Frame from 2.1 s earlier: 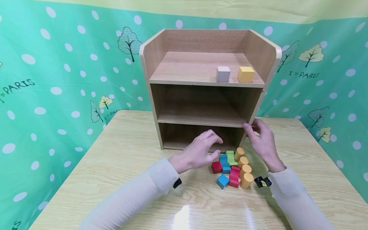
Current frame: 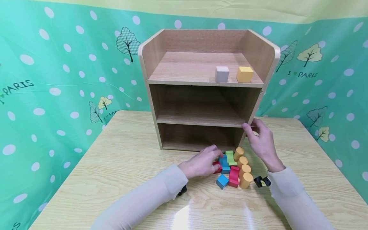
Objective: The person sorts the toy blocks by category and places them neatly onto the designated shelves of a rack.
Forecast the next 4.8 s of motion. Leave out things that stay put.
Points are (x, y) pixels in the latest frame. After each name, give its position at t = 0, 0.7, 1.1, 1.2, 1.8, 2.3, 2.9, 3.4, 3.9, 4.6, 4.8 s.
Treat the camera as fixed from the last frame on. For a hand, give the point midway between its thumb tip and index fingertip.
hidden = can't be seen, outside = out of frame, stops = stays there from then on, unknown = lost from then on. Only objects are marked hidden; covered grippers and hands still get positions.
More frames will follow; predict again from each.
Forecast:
red cube block: (218, 168) (218, 167) (217, 166) (217, 166) (215, 166) (214, 166) (213, 166) (213, 166) (213, 166) (212, 158) (212, 156)
left hand: (221, 164) (222, 165) (221, 167) (220, 168) (219, 167) (216, 168) (214, 168) (214, 168) (214, 168) (212, 160) (211, 157)

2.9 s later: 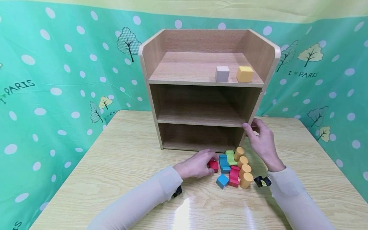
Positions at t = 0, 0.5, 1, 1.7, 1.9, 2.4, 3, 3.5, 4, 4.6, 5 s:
red cube block: (213, 166) (213, 166) (213, 166) (213, 158) (212, 156) (208, 151) (206, 142) (204, 133) (202, 121) (201, 108) (201, 96)
left hand: (215, 167) (214, 167) (214, 167) (213, 160) (211, 157) (208, 152) (205, 144) (204, 135) (202, 121) (200, 107) (200, 95)

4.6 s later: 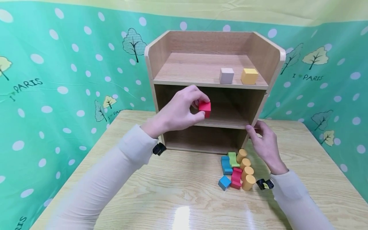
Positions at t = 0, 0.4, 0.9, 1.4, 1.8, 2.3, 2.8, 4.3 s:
red cube block: (205, 109) (205, 97) (204, 86) (205, 77) stops
left hand: (204, 108) (204, 96) (204, 84) (205, 74) (205, 72) (205, 71) (202, 69) (191, 106)

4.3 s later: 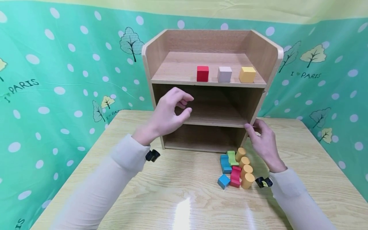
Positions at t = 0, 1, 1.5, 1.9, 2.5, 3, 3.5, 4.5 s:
left hand: (189, 105) (200, 137) (207, 147) (214, 157) (221, 169) (224, 175) (226, 180) (225, 183)

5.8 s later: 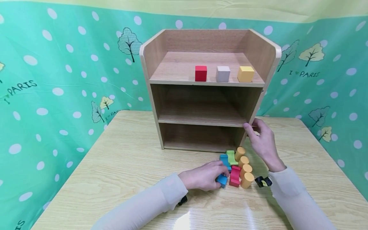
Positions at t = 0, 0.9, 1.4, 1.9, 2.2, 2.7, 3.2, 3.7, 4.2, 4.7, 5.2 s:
blue cube block: (222, 181) (217, 173) (211, 166) (202, 157) (196, 151) (189, 144) (181, 130) (177, 110) (174, 91) (176, 77) (177, 74)
left hand: (223, 183) (218, 175) (212, 168) (203, 158) (196, 153) (188, 145) (181, 130) (176, 110) (173, 88) (176, 74) (177, 69)

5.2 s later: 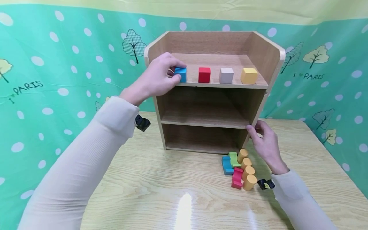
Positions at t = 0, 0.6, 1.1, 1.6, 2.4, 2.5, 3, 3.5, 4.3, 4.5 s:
left hand: (180, 70) (181, 70) (178, 66) (175, 74) (190, 118) (193, 124) (204, 140) (216, 154) (225, 162) (227, 162)

